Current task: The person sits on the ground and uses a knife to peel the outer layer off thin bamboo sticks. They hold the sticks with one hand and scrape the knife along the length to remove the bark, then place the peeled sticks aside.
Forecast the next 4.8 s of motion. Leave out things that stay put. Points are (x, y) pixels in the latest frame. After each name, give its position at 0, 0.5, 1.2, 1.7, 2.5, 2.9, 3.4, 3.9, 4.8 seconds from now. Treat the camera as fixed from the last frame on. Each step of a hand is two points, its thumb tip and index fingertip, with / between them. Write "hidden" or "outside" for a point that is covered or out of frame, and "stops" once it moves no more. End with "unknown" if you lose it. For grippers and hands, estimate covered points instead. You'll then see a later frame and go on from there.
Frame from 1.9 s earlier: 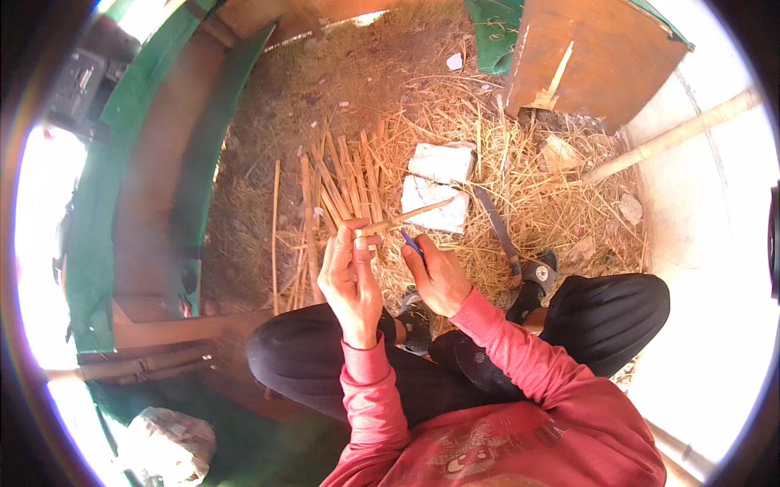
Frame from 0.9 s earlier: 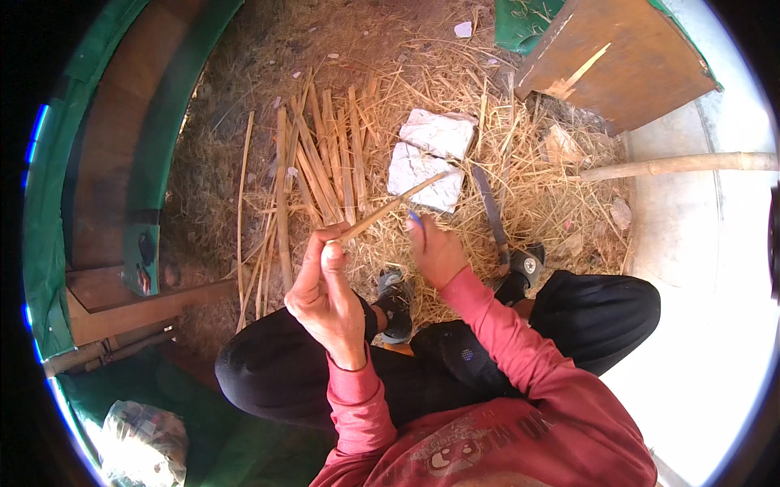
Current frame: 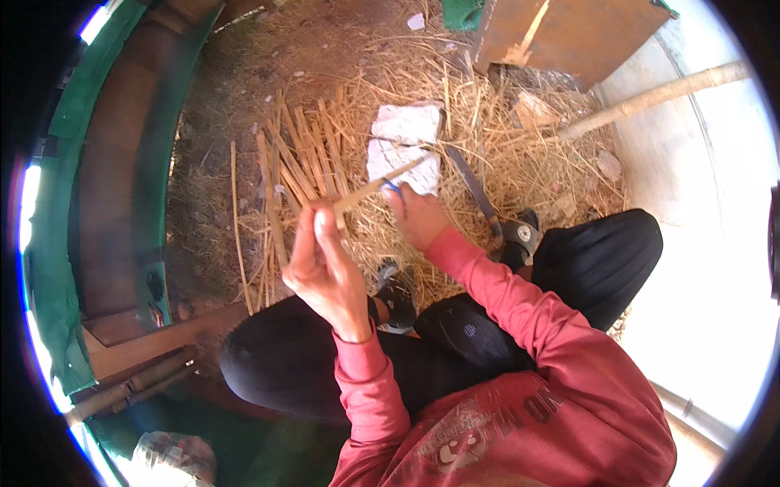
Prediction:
thin bamboo strip: (379, 184) (377, 195) (406, 172) (376, 161) (382, 148) (376, 149) (371, 146) (384, 152) (376, 161)
small blue-handled knife: (390, 186) (369, 183) (391, 173) (394, 174) (398, 169) (413, 172) (424, 184) (399, 169) (394, 172)
left hand: (320, 210)/(326, 202) (311, 200)/(298, 189) (352, 146)/(343, 146) (318, 141)/(317, 141) (312, 114)/(313, 115) (309, 127)/(305, 125) (295, 121)/(297, 121) (311, 132)/(316, 124) (306, 151)/(319, 148)
right hand: (389, 194)/(398, 197) (370, 191)/(381, 193) (394, 185)/(399, 174) (393, 185)/(401, 179) (398, 172)/(405, 172) (406, 172)/(410, 172) (422, 188)/(428, 191) (397, 172)/(402, 171) (387, 178)/(394, 174)

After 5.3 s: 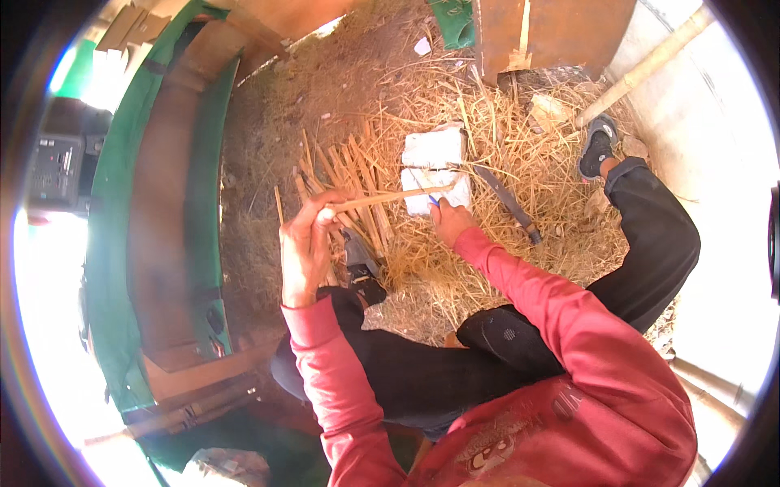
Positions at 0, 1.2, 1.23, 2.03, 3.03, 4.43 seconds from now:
thin bamboo strip: (390, 197) (377, 196) (377, 194) (393, 199) (407, 190) (397, 193)
small blue-handled knife: (433, 200) (446, 185) (447, 181) (388, 204) (444, 195) (396, 211)
left hand: (332, 202)/(342, 195) (308, 196)/(322, 191) (308, 196)/(321, 191) (336, 202)/(351, 196) (334, 199)/(350, 199) (329, 203)/(344, 208)
right hand: (430, 203)/(439, 203) (445, 185)/(449, 196) (443, 181)/(448, 190) (398, 213)/(408, 215) (426, 204)/(434, 203) (389, 221)/(399, 223)

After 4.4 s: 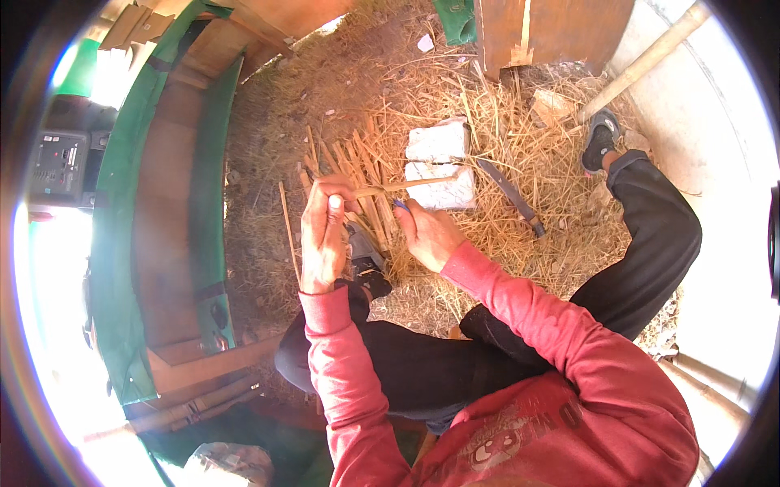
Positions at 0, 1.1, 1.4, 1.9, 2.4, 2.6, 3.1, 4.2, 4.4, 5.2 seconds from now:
thin bamboo strip: (400, 185) (401, 183) (392, 187) (389, 180) (381, 180) (378, 186) (385, 188) (387, 191) (380, 193) (387, 190)
small blue-handled knife: (399, 205) (421, 190) (425, 194) (454, 193) (440, 179) (376, 197) (376, 199) (393, 203) (377, 201) (415, 192)
left hand: (333, 195)/(348, 200) (331, 189)/(344, 194) (328, 187)/(342, 192) (320, 187)/(334, 192) (315, 185)/(325, 186) (316, 189)/(320, 190) (321, 190)/(322, 192) (322, 191)/(320, 202) (320, 187)/(320, 199) (332, 188)/(329, 197)
right hand: (392, 214)/(402, 216) (414, 199)/(423, 201) (423, 198)/(431, 202) (442, 199)/(450, 202) (434, 187)/(442, 190) (384, 205)/(390, 201) (376, 209)/(387, 207) (387, 211)/(398, 205) (387, 207)/(398, 204) (413, 193)/(422, 190)

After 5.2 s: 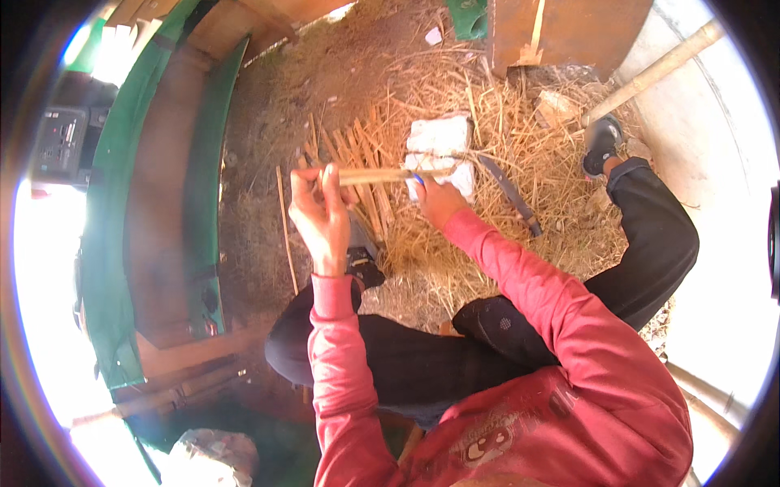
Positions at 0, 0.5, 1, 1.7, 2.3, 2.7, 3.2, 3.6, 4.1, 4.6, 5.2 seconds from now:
thin bamboo strip: (392, 175) (398, 173) (392, 169) (392, 169) (386, 179) (388, 183) (403, 173) (397, 175) (405, 176) (405, 178) (411, 176)
small blue-handled knife: (418, 180) (432, 180) (424, 180) (437, 181) (408, 180) (429, 176) (464, 172) (387, 180) (415, 180) (406, 182) (431, 186)
left hand: (336, 170)/(332, 179) (342, 170)/(339, 172) (324, 166)/(322, 174) (332, 161)/(329, 172) (314, 173)/(313, 183) (326, 175)/(323, 185) (338, 172)/(333, 181) (338, 173)/(338, 175) (346, 180)/(348, 177) (353, 181)/(352, 178) (358, 175)/(358, 171)
right hand: (416, 182)/(425, 179) (427, 194)/(438, 190) (418, 185)/(427, 184) (439, 182)/(449, 183) (408, 184)/(418, 182) (432, 179)/(443, 179) (457, 172)/(464, 183) (394, 189)/(400, 188) (408, 193)/(414, 186) (399, 195)/(410, 191) (422, 192)/(433, 191)

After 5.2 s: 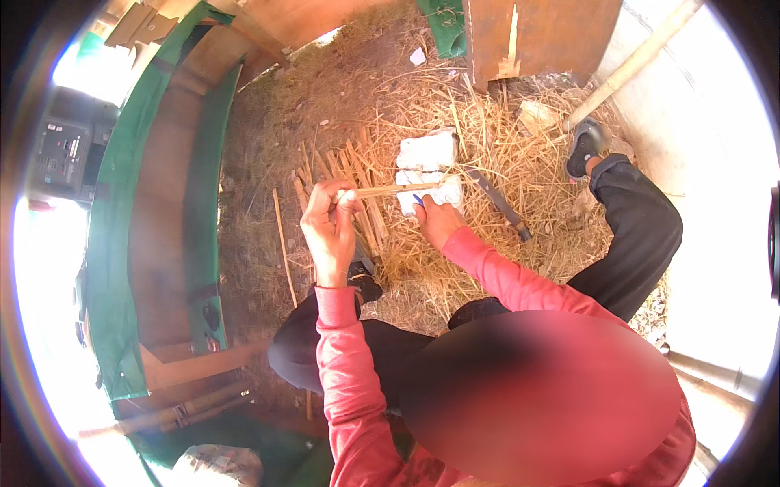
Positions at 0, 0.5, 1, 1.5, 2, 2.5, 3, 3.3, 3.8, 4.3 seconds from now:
small blue-handled knife: (417, 200) (396, 202) (387, 203) (379, 198) (409, 196) (412, 195) (393, 191) (402, 195) (395, 194) (412, 193)
left hand: (348, 190)/(347, 187) (352, 191)/(349, 189) (342, 199)/(342, 196) (349, 192)/(350, 187) (346, 197)/(345, 193) (358, 192)/(355, 192) (338, 187)/(339, 191) (341, 187)/(340, 189) (334, 190)/(336, 189) (323, 187)/(324, 186)
right hand: (408, 206)/(419, 205) (405, 211)/(415, 209) (394, 214)/(404, 208) (395, 202)/(393, 205) (414, 212)/(413, 206) (418, 204)/(422, 220) (401, 206)/(400, 211) (406, 197)/(414, 220) (402, 197)/(405, 216) (417, 200)/(422, 222)

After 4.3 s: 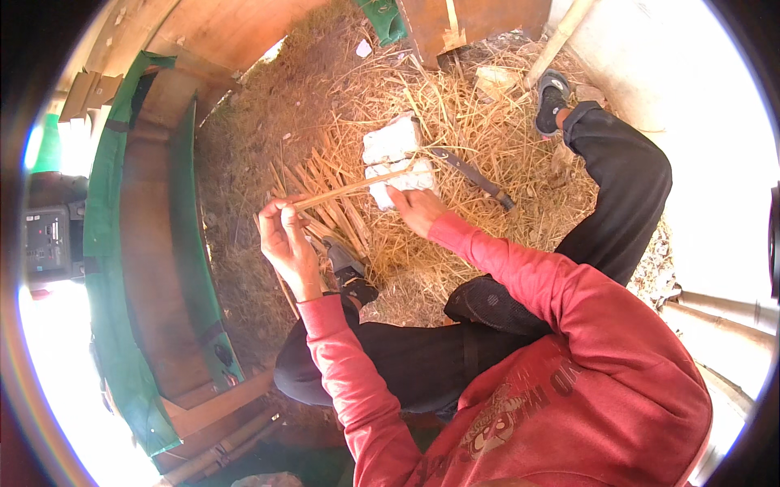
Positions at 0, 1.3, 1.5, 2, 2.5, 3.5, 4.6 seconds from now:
thin bamboo strip: (352, 187) (350, 196) (351, 193) (344, 191) (334, 201) (342, 197) (347, 185)
small blue-handled knife: (385, 185) (380, 197) (380, 199) (402, 178) (361, 186) (359, 194) hidden
left hand: (288, 202)/(289, 201) (286, 215)/(290, 213) (290, 211)/(293, 210) (287, 214)/(291, 212) (281, 221)/(286, 217) (286, 210)/(291, 203) (269, 219)/(276, 211)
right hand: (390, 191)/(403, 212) (439, 187)/(454, 197) (387, 197)/(401, 208) (402, 177)/(416, 194) (367, 182)/(377, 202) (372, 191)/(384, 205) (392, 187)/(407, 202)

